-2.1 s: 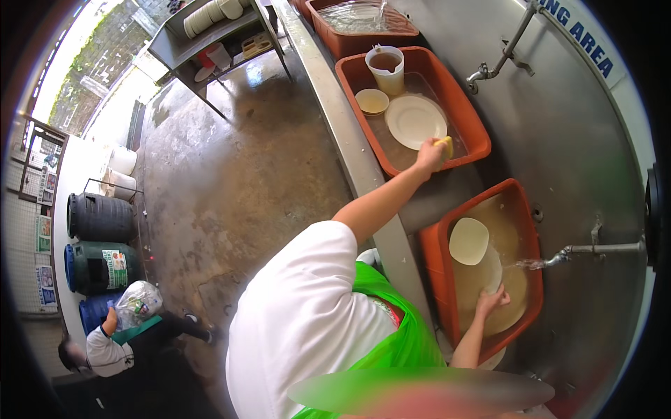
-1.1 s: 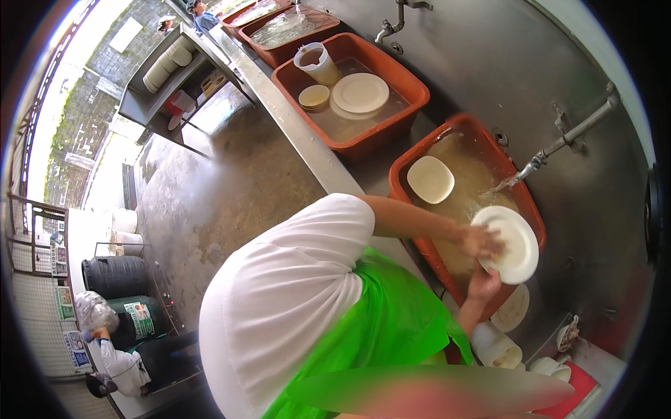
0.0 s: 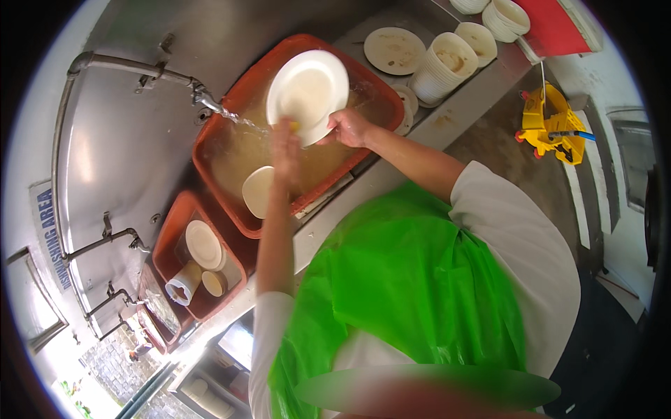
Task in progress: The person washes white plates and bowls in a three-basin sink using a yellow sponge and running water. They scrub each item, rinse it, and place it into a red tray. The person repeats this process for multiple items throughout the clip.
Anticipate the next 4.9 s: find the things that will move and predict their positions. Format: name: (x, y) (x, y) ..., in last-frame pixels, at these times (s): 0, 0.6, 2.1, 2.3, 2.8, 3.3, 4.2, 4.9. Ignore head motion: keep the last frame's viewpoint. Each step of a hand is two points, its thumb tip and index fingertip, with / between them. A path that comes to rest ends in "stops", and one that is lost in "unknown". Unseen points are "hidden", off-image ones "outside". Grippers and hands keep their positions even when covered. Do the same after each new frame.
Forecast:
yellow sponge: (292, 127) (254, 131) (225, 238) (226, 221) (230, 203) (253, 188) (248, 188) hidden
white squarish bowl: (260, 192) (260, 192) (255, 164) (302, 68) (509, 17) stops
white round plate: (307, 96) (306, 139) (208, 241) (210, 254) stops
white round plate: hidden hidden hidden hidden hidden (292, 93) (279, 80) (293, 153)
left hand: (296, 136)/(287, 118) (259, 133)/(260, 126) (212, 245)/(217, 234) (215, 222)/(210, 221) (235, 196)/(225, 194) (260, 191)/(246, 182) (254, 188)/(235, 185) (289, 106)/(274, 95)
right hand: (328, 123)/(311, 118) (327, 121)/(326, 113) (262, 170)/(249, 153) (321, 83)/(321, 49) (493, 36)/(511, 39) (309, 110)/(297, 86) (297, 52)/(297, 42) (335, 140)/(321, 135)

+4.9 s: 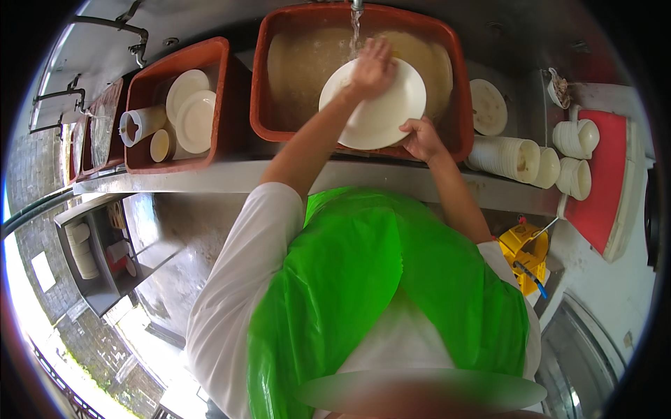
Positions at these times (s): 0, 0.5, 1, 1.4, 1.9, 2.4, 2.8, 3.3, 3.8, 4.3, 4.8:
yellow sponge: hidden hidden (345, 68) (313, 69) (274, 73) (239, 79) (420, 71) (382, 64) (352, 61) hidden hidden
white round plate: (373, 102) (366, 77) (394, 86) (359, 89) (325, 56) (203, 95) stops
white round plate: hidden hidden hidden hidden (372, 114) (357, 89) (378, 88) (416, 73) (393, 84) (374, 88) (375, 96)
left hand: (392, 63)/(390, 43) (407, 75)/(407, 53) (357, 63)/(363, 67) (347, 56)/(363, 56) (307, 44)/(297, 41) (225, 81)/(238, 70) (414, 90)/(424, 73) (389, 67)/(396, 51) (365, 56)/(346, 59) (374, 67)/(393, 75) (364, 80)/(358, 75)
right hand: (403, 124)/(391, 108) (393, 96)/(379, 89) (420, 71)/(424, 69) (382, 66)/(388, 59) (389, 75)/(392, 72) (383, 98)/(375, 93) (409, 109)/(394, 98) (430, 99)/(417, 84) (422, 89)/(411, 86) (374, 59)/(385, 45) (389, 71)/(406, 60)

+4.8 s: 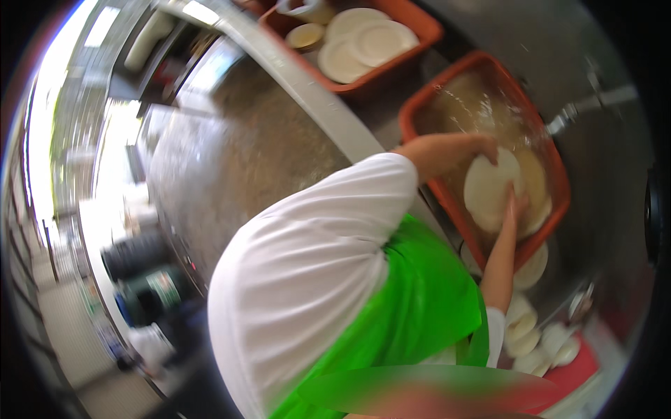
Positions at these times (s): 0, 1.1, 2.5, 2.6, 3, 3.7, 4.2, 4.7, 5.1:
yellow sponge: hidden hidden (275, 300) (267, 304) (235, 324) (263, 320) (324, 311) (380, 363) (396, 325)
white round plate: (493, 189) (370, 48) stops
white round plate: hidden (527, 166) hidden hidden hidden hidden (498, 214) stops
left hand: (494, 168)/(492, 160) (480, 127)/(482, 125) (267, 298)/(266, 291) (260, 303)/(258, 296) (232, 326)/(232, 326) (263, 326)/(268, 326) (332, 320)/(328, 319) (387, 365)/(386, 366) (401, 328)/(414, 324)
right hand: (510, 181)/(526, 187) (548, 181)/(549, 176) (289, 239)/(280, 235) (275, 248)/(265, 247) (205, 328)/(197, 331) (228, 344)/(228, 343) (255, 346)/(255, 355) (316, 386)/(315, 383) (486, 344)/(492, 340)

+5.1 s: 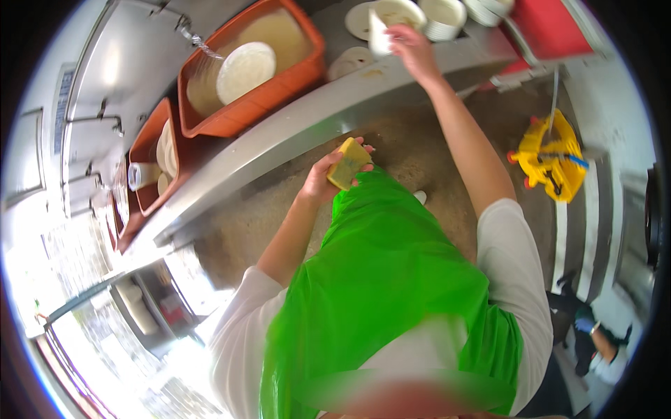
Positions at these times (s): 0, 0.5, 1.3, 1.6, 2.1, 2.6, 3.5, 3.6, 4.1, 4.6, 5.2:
yellow sponge: (348, 163) (224, 88) (257, 52) (270, 40) (263, 51) (223, 90) (182, 144) (177, 142) (208, 107) (214, 102) (242, 52)
white round plate: (246, 73) (250, 81) (236, 65) (230, 60) (235, 38) (237, 68) (161, 147) (159, 158) (153, 144) stops
white round plate: hidden hidden hidden hidden hidden hidden hidden hidden hidden (288, 62) (267, 49)
left hand: (339, 156)/(361, 142) (232, 90)/(225, 78) (263, 37)/(265, 27) (257, 50)/(266, 37) (252, 58)/(256, 42) (223, 58)/(256, 61) (176, 148)/(176, 143) (170, 142)/(173, 136) (209, 109)/(208, 108) (214, 106)/(213, 105) (240, 57)/(237, 51)
right hand: (389, 47)/(382, 40) (269, 62)/(266, 67) (268, 64)/(259, 67) (258, 67)/(253, 68) (264, 55)/(263, 52) (279, 48)/(285, 39) (317, 26)/(321, 28) (312, 33)/(316, 33) (273, 58)/(261, 50) (270, 38)/(266, 34) (280, 51)/(280, 52)

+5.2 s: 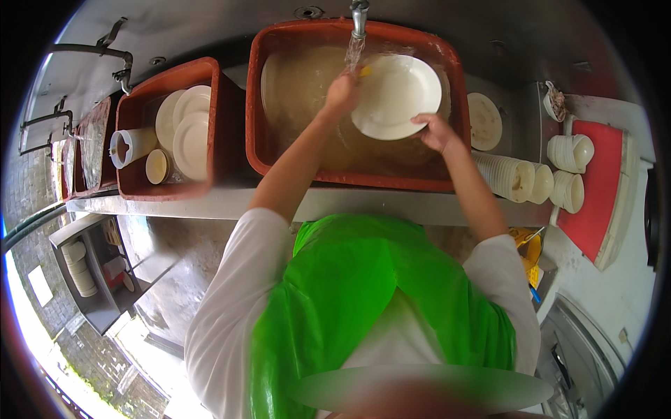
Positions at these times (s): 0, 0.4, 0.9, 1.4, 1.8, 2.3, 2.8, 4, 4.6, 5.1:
yellow sponge: (364, 72) (385, 93) (372, 81) (346, 86) (342, 77) (434, 146) hidden (250, 96) (328, 92) (395, 98)
white round plate: (396, 96) (405, 98) (397, 112) (385, 103) (380, 106) (414, 106) (348, 114) (198, 141) stops
white round plate: hidden hidden hidden hidden hidden hidden hidden (375, 85) (415, 92) (407, 91)
left hand: (359, 79)/(357, 64) (385, 107)/(394, 86) (380, 95)/(369, 74) (355, 89)/(342, 82) (347, 87)/(334, 78) (439, 161)/(444, 121) (399, 79)/(391, 64) (244, 87)/(252, 80) (432, 112)/(439, 95) (388, 114)/(399, 90)
right hand: (412, 116)/(407, 112) (425, 129)/(413, 114) (426, 134)/(414, 119) (429, 97)/(414, 97) (423, 102)/(415, 101) (457, 106)/(432, 103) (408, 96)/(380, 88) (399, 75)/(407, 68) (431, 121)/(424, 105) (422, 126)/(409, 107)

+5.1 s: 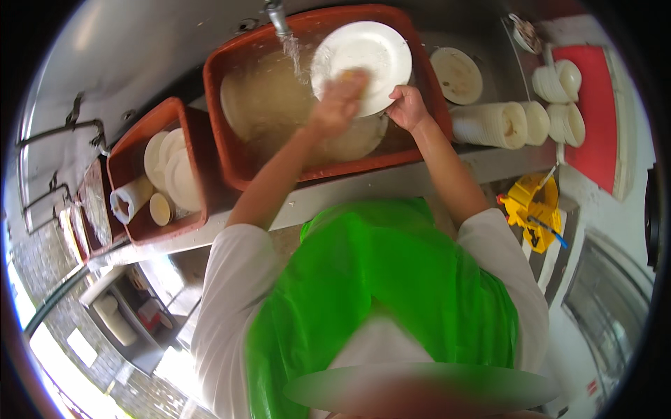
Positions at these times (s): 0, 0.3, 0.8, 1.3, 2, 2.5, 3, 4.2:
yellow sponge: (353, 79) hidden hidden hidden (338, 60) hidden hidden (217, 136)
white round plate: (361, 68) (347, 96) (316, 109) (282, 85) (184, 183) (184, 183) (184, 183) hidden
leaf-patterned white plate: (354, 136) (354, 136) (325, 137) (309, 137) (304, 120) (339, 109) (334, 100) (174, 194)
left hand: (352, 96)/(354, 70) (296, 66)/(307, 65) (295, 75)/(319, 75) (252, 88)/(246, 88) (336, 77)/(335, 52) (314, 58)/(306, 60) (300, 70)/(328, 69) (222, 136)/(215, 129)
right hand: (390, 98)/(372, 83) (378, 82)/(378, 79) (338, 76)/(345, 66) (341, 82)/(345, 78) (362, 108)/(345, 102) (365, 106)/(356, 102) (340, 69)/(351, 49) (338, 36)/(338, 25)

